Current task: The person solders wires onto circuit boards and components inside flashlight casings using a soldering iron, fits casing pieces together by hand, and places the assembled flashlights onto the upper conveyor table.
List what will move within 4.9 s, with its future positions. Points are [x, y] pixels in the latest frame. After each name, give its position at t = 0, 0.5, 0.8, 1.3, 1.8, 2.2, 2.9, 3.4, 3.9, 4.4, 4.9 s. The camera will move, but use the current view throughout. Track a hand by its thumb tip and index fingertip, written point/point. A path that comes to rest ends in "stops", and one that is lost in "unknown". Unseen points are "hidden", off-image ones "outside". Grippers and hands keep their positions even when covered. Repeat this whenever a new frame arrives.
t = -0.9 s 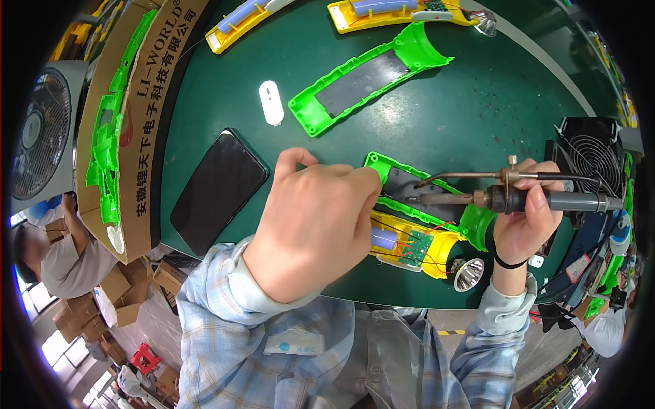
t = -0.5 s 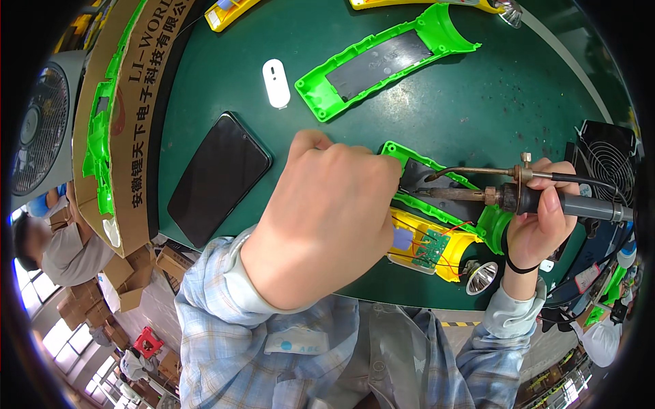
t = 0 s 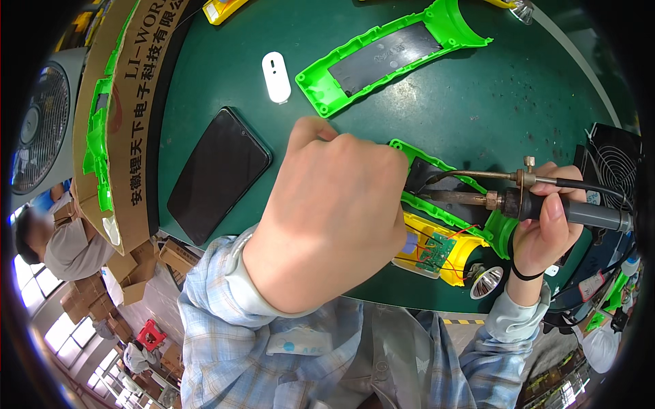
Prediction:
soldering iron with solder feed tube: [520, 203] [517, 203] [515, 203] [512, 202] [511, 203] [512, 201] [515, 203] [519, 206] [515, 204] [536, 214] [590, 194]
left hand: [370, 186]/[376, 190] [365, 187]/[375, 192] [367, 188]/[373, 191] [373, 181]/[374, 187] [377, 179]/[376, 184] [377, 178]/[377, 184] [379, 179]/[379, 182] [381, 178]/[378, 182] [385, 175]/[380, 178] [384, 180]/[380, 179] [419, 130]/[408, 120]
right hand: [552, 202]/[541, 190] [550, 202]/[539, 188] [547, 204]/[539, 188] [544, 203]/[536, 188] [543, 202]/[533, 188] [541, 199]/[536, 186] [548, 203]/[537, 188] [551, 204]/[539, 191] [549, 205]/[539, 191] [569, 215]/[558, 203] [604, 186]/[593, 182]

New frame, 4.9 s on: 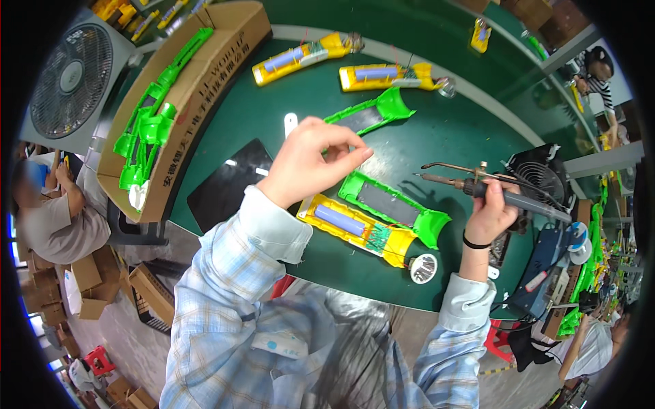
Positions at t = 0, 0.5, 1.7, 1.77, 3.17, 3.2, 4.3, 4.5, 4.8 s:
soldering iron with solder feed tube: [485, 190] [485, 182] [499, 186] [495, 188] [496, 196] [493, 194] [484, 189] stops
green casing half with dark panel: [394, 208] [400, 222] [447, 63] [460, 26] [521, 95] stops
yellow flashlight body with battery and circuit board: [365, 232] [365, 232] [440, 82] [451, 41] [514, 105] stops
left hand: [361, 160]/[356, 157] [387, 214]/[393, 198] [443, 130]/[452, 71] [464, 66]/[455, 17] unknown

